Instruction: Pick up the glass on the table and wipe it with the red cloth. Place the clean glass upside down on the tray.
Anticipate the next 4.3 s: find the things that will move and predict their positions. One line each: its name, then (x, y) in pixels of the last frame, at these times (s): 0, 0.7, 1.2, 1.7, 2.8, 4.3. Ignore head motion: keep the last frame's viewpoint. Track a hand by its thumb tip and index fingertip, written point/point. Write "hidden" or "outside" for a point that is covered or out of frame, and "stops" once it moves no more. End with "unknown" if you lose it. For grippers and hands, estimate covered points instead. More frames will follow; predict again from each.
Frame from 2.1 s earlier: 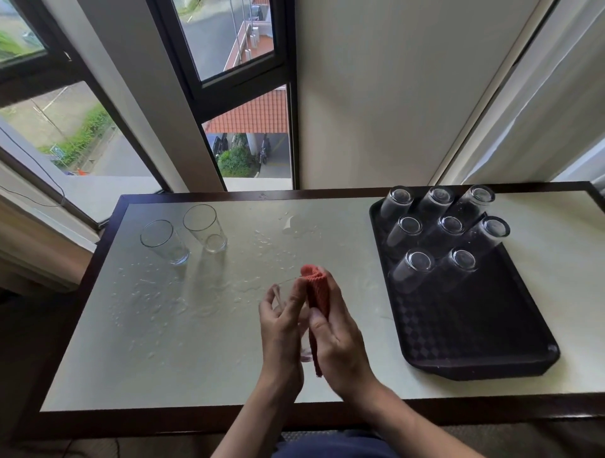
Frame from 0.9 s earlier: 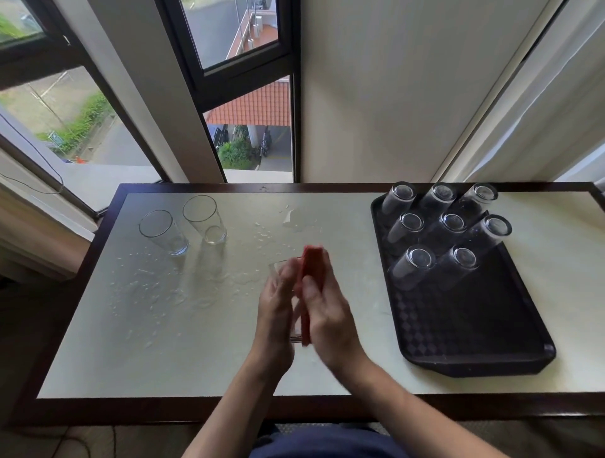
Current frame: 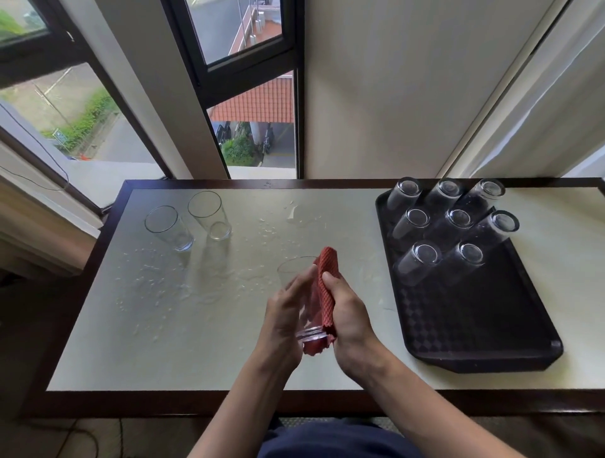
red cloth: (325, 297) (328, 328) (339, 304) (321, 282) (335, 304) (335, 304)
clear drinking glass: (305, 298) (309, 293) (310, 308) (312, 310) (285, 339) (533, 266)
left hand: (327, 274)/(330, 276) (331, 285)/(309, 253) (340, 320)/(320, 272) (337, 315)/(319, 285) (309, 319)/(284, 303) (341, 350)/(326, 295)
right hand: (323, 275)/(309, 272) (333, 288)/(307, 288) (347, 279)/(323, 276) (320, 288)/(316, 254) (326, 321)/(322, 314) (493, 272)/(513, 250)

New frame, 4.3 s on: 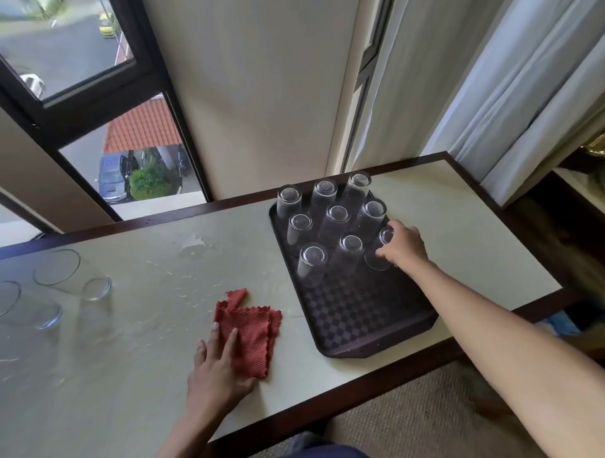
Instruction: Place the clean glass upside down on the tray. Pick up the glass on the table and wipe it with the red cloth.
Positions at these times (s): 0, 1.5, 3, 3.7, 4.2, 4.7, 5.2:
red cloth: (249, 332) (209, 310) (151, 281) (142, 311) (152, 314) (165, 303) (176, 324)
clear drinking glass: (382, 249) (370, 252) stops
clear drinking glass: (24, 306) (24, 306) (152, 339) (143, 329) (132, 334) (155, 343) (156, 346)
left hand: (258, 375)/(232, 323) (96, 382)/(61, 372) (129, 303)/(161, 290) (101, 301)/(143, 287) (104, 297)/(162, 278) (132, 295)/(175, 290) (113, 310)/(169, 292)
right hand: (376, 254)/(388, 229) (197, 316)/(196, 313) (134, 295)/(140, 253) (117, 343)/(122, 281) (123, 339)/(140, 279) (133, 320)/(149, 274) (164, 297)/(152, 282)

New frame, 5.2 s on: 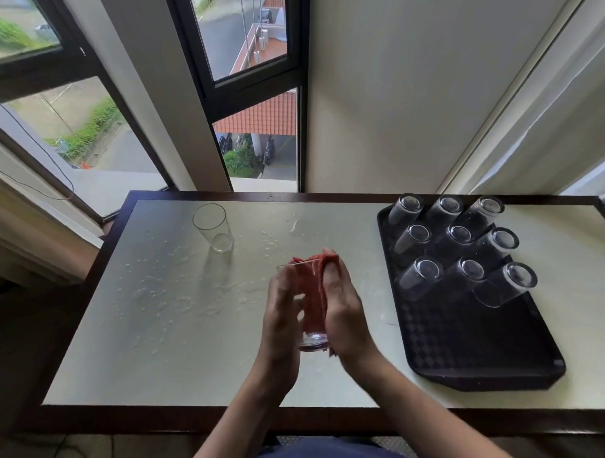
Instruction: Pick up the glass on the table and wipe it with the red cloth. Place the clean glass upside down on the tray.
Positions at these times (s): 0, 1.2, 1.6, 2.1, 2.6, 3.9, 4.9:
red cloth: (317, 293) (329, 334) (333, 329) (340, 329) (340, 330) (322, 335) (334, 341)
clear drinking glass: (305, 305) (311, 336) (312, 333) (315, 309) (316, 303) (274, 355) (361, 346)
left hand: (294, 264)/(314, 263) (329, 299)/(307, 292) (336, 308)/(327, 302) (338, 322)/(305, 280) (341, 321)/(315, 271) (302, 356)/(279, 306) (361, 352)/(339, 324)
right hand: (325, 266)/(309, 250) (326, 294)/(311, 293) (329, 295)/(312, 296) (343, 293)/(314, 300) (344, 293)/(319, 302) (320, 294)/(315, 314) (372, 343)/(361, 333)

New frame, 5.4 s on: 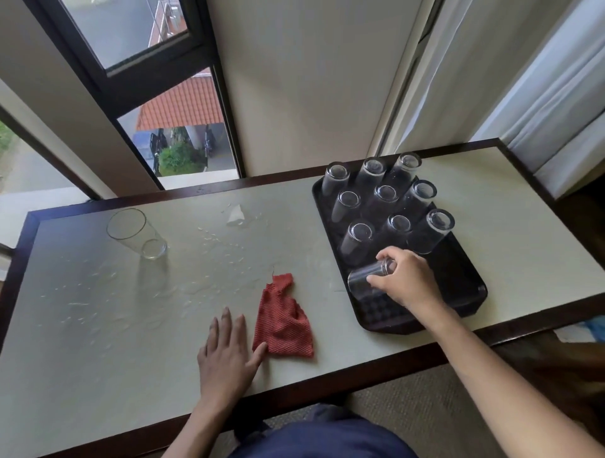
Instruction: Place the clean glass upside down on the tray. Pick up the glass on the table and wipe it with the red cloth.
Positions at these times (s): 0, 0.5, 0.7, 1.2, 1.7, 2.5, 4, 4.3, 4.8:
red cloth: (283, 321) (283, 321) (283, 321) (265, 320) (272, 292) (255, 252) (219, 240) (232, 244) (222, 253)
clear drinking glass: (137, 234) (137, 234) (137, 234) (137, 234) (137, 234) (134, 235) (213, 285) (218, 280) (213, 278)
left hand: (265, 340)/(238, 311) (263, 343)/(236, 310) (262, 341)/(237, 309) (249, 340)/(238, 311) (246, 334)/(239, 315) (157, 231)/(125, 232) (213, 233)/(221, 226) (203, 234)/(241, 226) (212, 229)/(230, 229)
right hand: (370, 278)/(377, 260) (362, 281)/(370, 258) (358, 288)/(369, 260) (263, 358)/(266, 306) (271, 296)/(268, 294) (269, 227)/(250, 237) (215, 247)/(228, 205) (229, 250)/(235, 211) (220, 259)/(228, 219)

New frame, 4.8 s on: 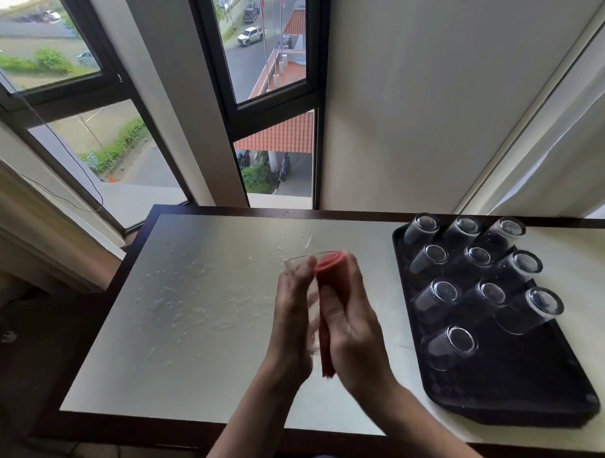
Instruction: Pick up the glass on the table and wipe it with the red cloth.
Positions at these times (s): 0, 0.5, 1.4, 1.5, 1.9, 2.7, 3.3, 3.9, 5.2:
red cloth: (331, 283) (337, 285) (324, 291) (318, 294) (327, 293) (328, 282) (325, 287) (317, 299) (342, 329)
clear drinking glass: (310, 302) (314, 302) (307, 305) (307, 304) (309, 315) (311, 319) (306, 313) (301, 317) (320, 328)
left hand: (324, 259)/(325, 259) (319, 259)/(334, 259) (296, 265)/(330, 272) (286, 266)/(325, 275) (307, 268)/(332, 273) (323, 274)/(324, 271) (282, 273)/(308, 268) (282, 275)/(317, 275) (321, 295)/(338, 299)
right hand: (322, 287)/(331, 250) (327, 273)/(327, 247) (319, 307)/(337, 246) (308, 308)/(329, 251) (322, 299)/(337, 255) (326, 279)/(331, 243) (321, 285)/(324, 253) (316, 299)/(334, 255) (341, 304)/(331, 293)

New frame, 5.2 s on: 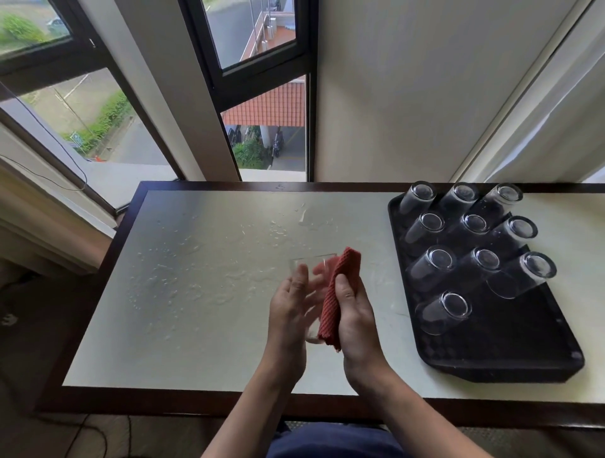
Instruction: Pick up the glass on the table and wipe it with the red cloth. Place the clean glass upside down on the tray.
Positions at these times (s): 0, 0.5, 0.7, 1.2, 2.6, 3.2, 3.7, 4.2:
red cloth: (337, 297) (335, 310) (335, 312) (346, 334) (328, 299) (325, 325) stops
clear drinking glass: (315, 297) (316, 312) (319, 310) (325, 298) (254, 349) (296, 339) (389, 353) (499, 337)
left hand: (315, 265)/(333, 269) (353, 291)/(323, 275) (355, 309)/(327, 277) (354, 314)/(317, 274) (278, 342)/(258, 313) (304, 336)/(286, 312) (377, 358)/(365, 332) (362, 372)/(352, 319)
right hand: (336, 273)/(325, 263) (341, 279)/(317, 285) (351, 274)/(311, 291) (351, 309)/(330, 302) (323, 301)/(316, 294) (324, 324)/(320, 327) (401, 352)/(388, 346) (500, 338)/(515, 325)

